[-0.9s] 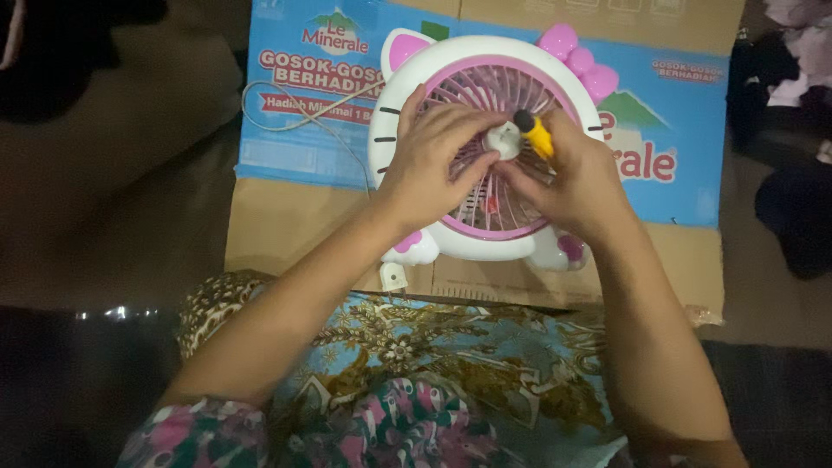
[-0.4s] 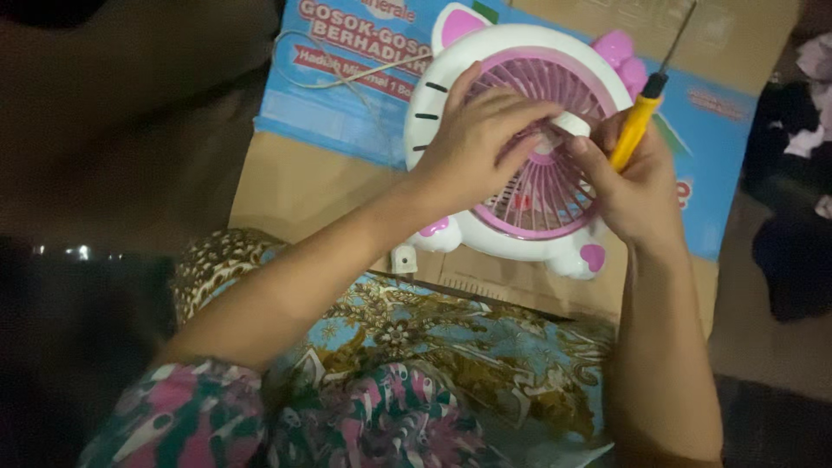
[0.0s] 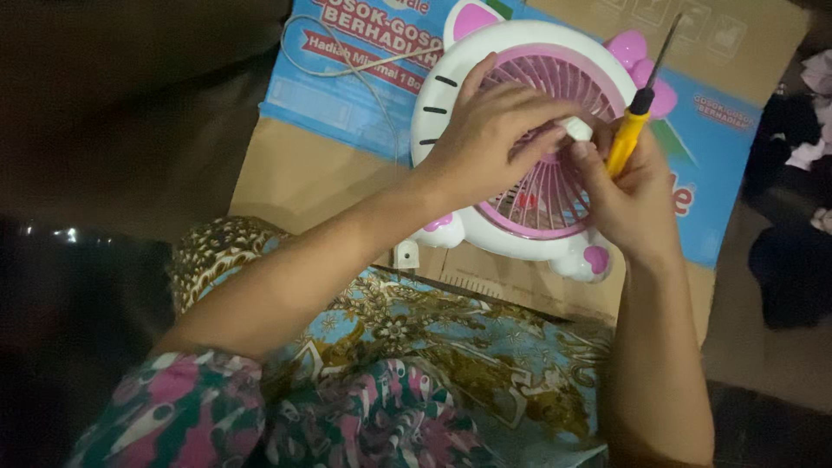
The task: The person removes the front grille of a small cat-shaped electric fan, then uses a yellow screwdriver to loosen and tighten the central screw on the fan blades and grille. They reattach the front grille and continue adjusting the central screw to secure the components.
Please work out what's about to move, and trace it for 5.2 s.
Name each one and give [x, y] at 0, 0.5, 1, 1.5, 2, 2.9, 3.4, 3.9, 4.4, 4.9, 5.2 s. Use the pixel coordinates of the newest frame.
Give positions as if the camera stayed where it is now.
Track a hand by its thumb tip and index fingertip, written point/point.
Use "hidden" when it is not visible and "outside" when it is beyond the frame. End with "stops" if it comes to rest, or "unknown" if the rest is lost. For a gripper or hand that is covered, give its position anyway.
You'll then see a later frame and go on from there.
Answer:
yellow-handled screwdriver: [638, 110] [621, 126] [622, 127] [613, 131] stops
small white round center cap: [576, 129] [570, 135] [572, 141] [570, 145] [577, 140] [577, 140] [577, 140] [577, 140] [577, 140] [564, 135] [563, 136]
left hand: [557, 135]/[573, 110] [556, 154]/[568, 121] [564, 153]/[577, 124] [556, 161]/[586, 133] [521, 62]/outside [537, 67]/outside [546, 126]/outside [552, 155]/[558, 18] [553, 146]/[557, 11] [559, 162]/[561, 118] [567, 166]/[569, 102]
right hand: [576, 147]/[593, 143] [565, 154]/[584, 118] [557, 158]/[598, 138] [551, 183]/[604, 126] [552, 186]/[617, 139] [554, 186]/[615, 135] [551, 181]/[616, 131] [558, 179]/[618, 130] [551, 180]/[617, 130] [549, 180]/[611, 136] [556, 179]/[610, 133]

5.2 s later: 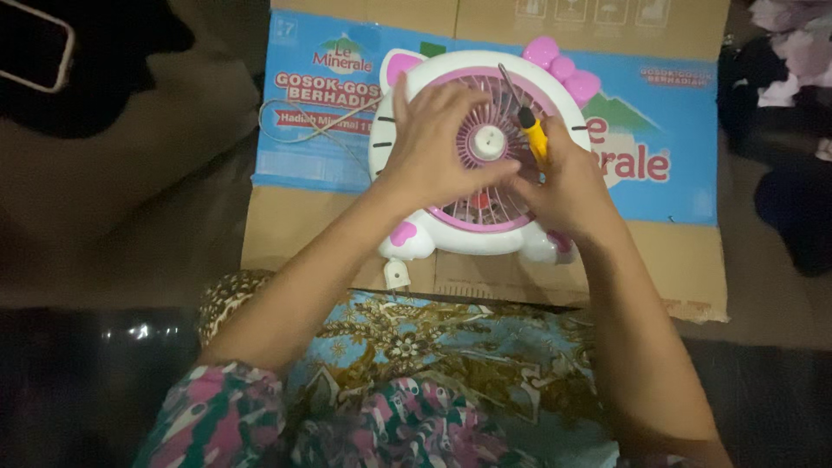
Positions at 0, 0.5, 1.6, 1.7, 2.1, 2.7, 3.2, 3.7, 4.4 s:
white and pink cat-shaped fan: [480, 153] [480, 153] [477, 159] [478, 160] [500, 130] [505, 144] [474, 167] [468, 167] [472, 153]
yellow-handled screwdriver: [530, 124] [530, 123] [623, 95] [628, 94] [735, 105] [709, 183] [433, 329] [411, 303] [587, 204]
small white round center cap: [489, 142] [488, 142] [486, 142] [487, 144] [488, 165] [471, 189] hidden hidden hidden
left hand: [500, 165]/[485, 112] [491, 160]/[490, 122] [409, 115]/[397, 123] [408, 120]/[396, 127] [406, 110]/[403, 61] [422, 111]/[422, 80] [387, 110]/[421, 110] [381, 142]/[411, 170] [395, 194]/[400, 189]
right hand: [497, 179]/[531, 128] [494, 180]/[530, 127] [579, 92]/[572, 108] [581, 93]/[578, 108] [657, 109]/[678, 114] [584, 153]/[656, 163] [432, 280]/[455, 282] [423, 279]/[419, 269] [560, 197]/[560, 187]

